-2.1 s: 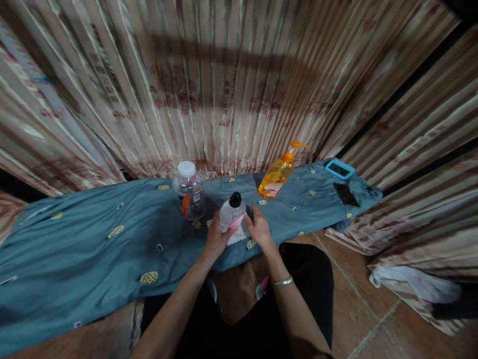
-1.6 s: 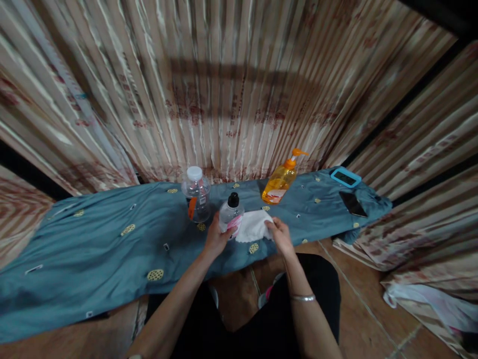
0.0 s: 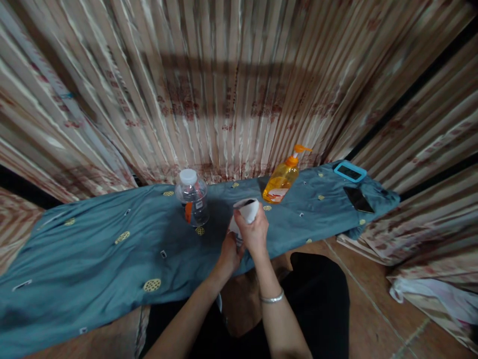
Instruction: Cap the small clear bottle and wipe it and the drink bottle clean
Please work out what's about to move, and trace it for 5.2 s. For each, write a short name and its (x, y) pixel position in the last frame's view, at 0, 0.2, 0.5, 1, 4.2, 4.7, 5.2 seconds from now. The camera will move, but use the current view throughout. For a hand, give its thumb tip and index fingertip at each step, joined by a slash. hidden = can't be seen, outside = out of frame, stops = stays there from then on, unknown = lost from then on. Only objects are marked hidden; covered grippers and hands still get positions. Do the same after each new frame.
white tissue: (245, 215) (250, 226) (255, 214) (255, 237) hidden hidden (250, 228)
left hand: (245, 245)/(242, 235) (246, 247)/(244, 228) (251, 256)/(243, 230) (244, 249)/(237, 225) (240, 235)/(225, 214) (242, 231)/(228, 211) (245, 243)/(227, 218)
right hand: (234, 210)/(246, 200) (237, 225)/(249, 212) (241, 216)/(253, 200) (242, 235)/(243, 227) unknown

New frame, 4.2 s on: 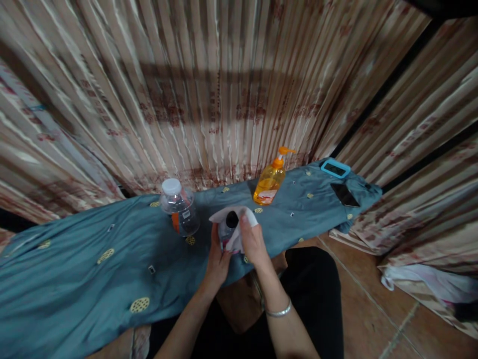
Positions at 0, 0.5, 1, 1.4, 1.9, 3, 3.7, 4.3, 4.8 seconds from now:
small clear bottle with black cap: (228, 230) (230, 230) (231, 230) (233, 236) (236, 234) (225, 214) (223, 218) (214, 235) (264, 211)
white tissue: hidden hidden (240, 235) (244, 229) (251, 238) hidden (263, 215) (237, 233) (231, 238)
left hand: (230, 242)/(215, 221) (233, 238)/(218, 219) (237, 251)/(218, 226) (235, 263)/(218, 235) (236, 260)/(222, 236) (239, 243)/(225, 222) (234, 239)/(220, 228) (223, 243)/(206, 231) (269, 221)/(257, 208)

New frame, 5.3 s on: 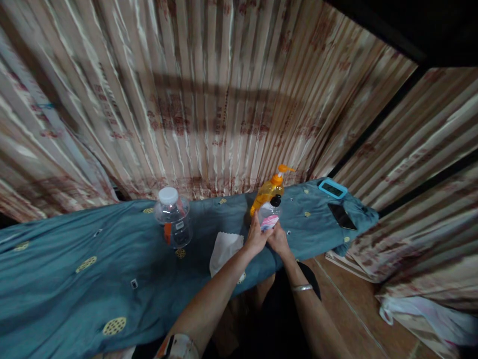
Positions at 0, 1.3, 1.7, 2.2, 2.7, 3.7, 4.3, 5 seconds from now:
clear drink bottle with white cap and orange label: (174, 219) (177, 217) (213, 244) (248, 312) (228, 287) (213, 258) (247, 322) (211, 256)
white tissue: (225, 252) (229, 247) (234, 229) (220, 271) (254, 268) (229, 271) (225, 271) (222, 277)
left hand: (271, 231)/(259, 209) (193, 233)/(171, 217) (221, 268)/(205, 245) outside/(256, 305) (241, 345)/(235, 280) (223, 291)/(213, 263) outside/(252, 308) (222, 304)/(199, 258)
right hand: (265, 230)/(267, 222) (219, 266)/(218, 256) (227, 245)/(230, 219) (254, 259)/(232, 243) (242, 286)/(252, 247) (208, 297)/(238, 251) (257, 255)/(232, 239) (205, 301)/(233, 256)

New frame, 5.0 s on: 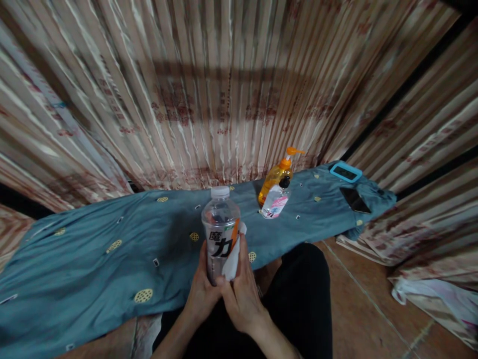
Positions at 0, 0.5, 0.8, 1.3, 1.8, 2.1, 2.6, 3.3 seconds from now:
clear drink bottle with white cap and orange label: (222, 236) (267, 295) (252, 265) (224, 236) (266, 290) (244, 274) (210, 237) (219, 235)
white tissue: (233, 255) (248, 249) (279, 229) (246, 263) (248, 241) (268, 231) (238, 275) (258, 243)
left hand: (235, 277)/(211, 239) outside/(266, 284) (252, 321)/(232, 258) (235, 278)/(220, 242) (250, 342)/(263, 276) (247, 306)/(233, 257) (220, 258)/(204, 237) (225, 260)/(203, 235)
right hand: (219, 274)/(243, 235) (287, 225)/(257, 218) (262, 224)/(260, 214) (233, 267)/(244, 234) (284, 222)/(254, 219) (258, 224)/(253, 214) (233, 259)/(229, 245) (256, 248)/(258, 226)

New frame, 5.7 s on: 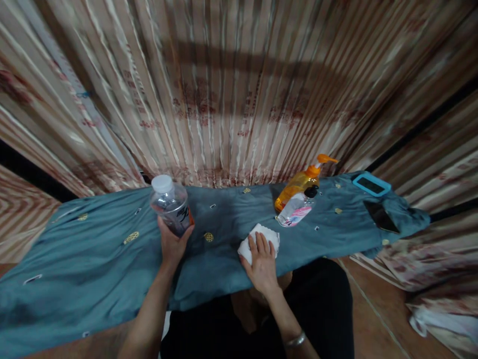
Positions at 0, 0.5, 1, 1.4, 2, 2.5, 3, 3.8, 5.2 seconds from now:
white tissue: (259, 241) (258, 240) (261, 241) (249, 227) (257, 206) (211, 246) (234, 243) (226, 201) (254, 200)
right hand: (243, 254)/(249, 236) (239, 254)/(249, 235) (249, 255)/(249, 237) (246, 241)/(247, 223) (261, 213)/(257, 203) (222, 257)/(209, 244) (240, 261)/(234, 242) (226, 210)/(226, 200) (254, 207)/(256, 198)

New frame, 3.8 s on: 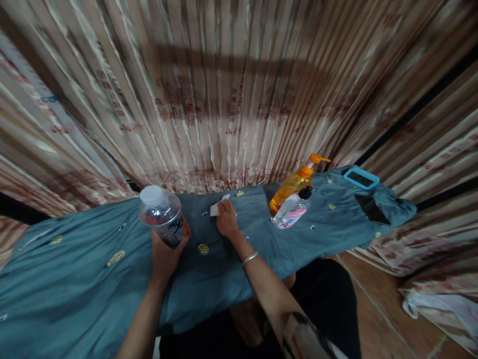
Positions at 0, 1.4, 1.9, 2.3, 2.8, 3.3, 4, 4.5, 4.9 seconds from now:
white tissue: (218, 206) (248, 203) (186, 288) (286, 245) (232, 261) (234, 203) (263, 251) (184, 300) (269, 245)
right hand: (219, 216)/(218, 206) (248, 211)/(249, 201) (190, 304)/(180, 285) (295, 258)/(285, 243) (244, 268)/(232, 256) (233, 214)/(235, 203) (272, 264)/(261, 249) (191, 312)/(185, 288) (276, 256)/(266, 242)

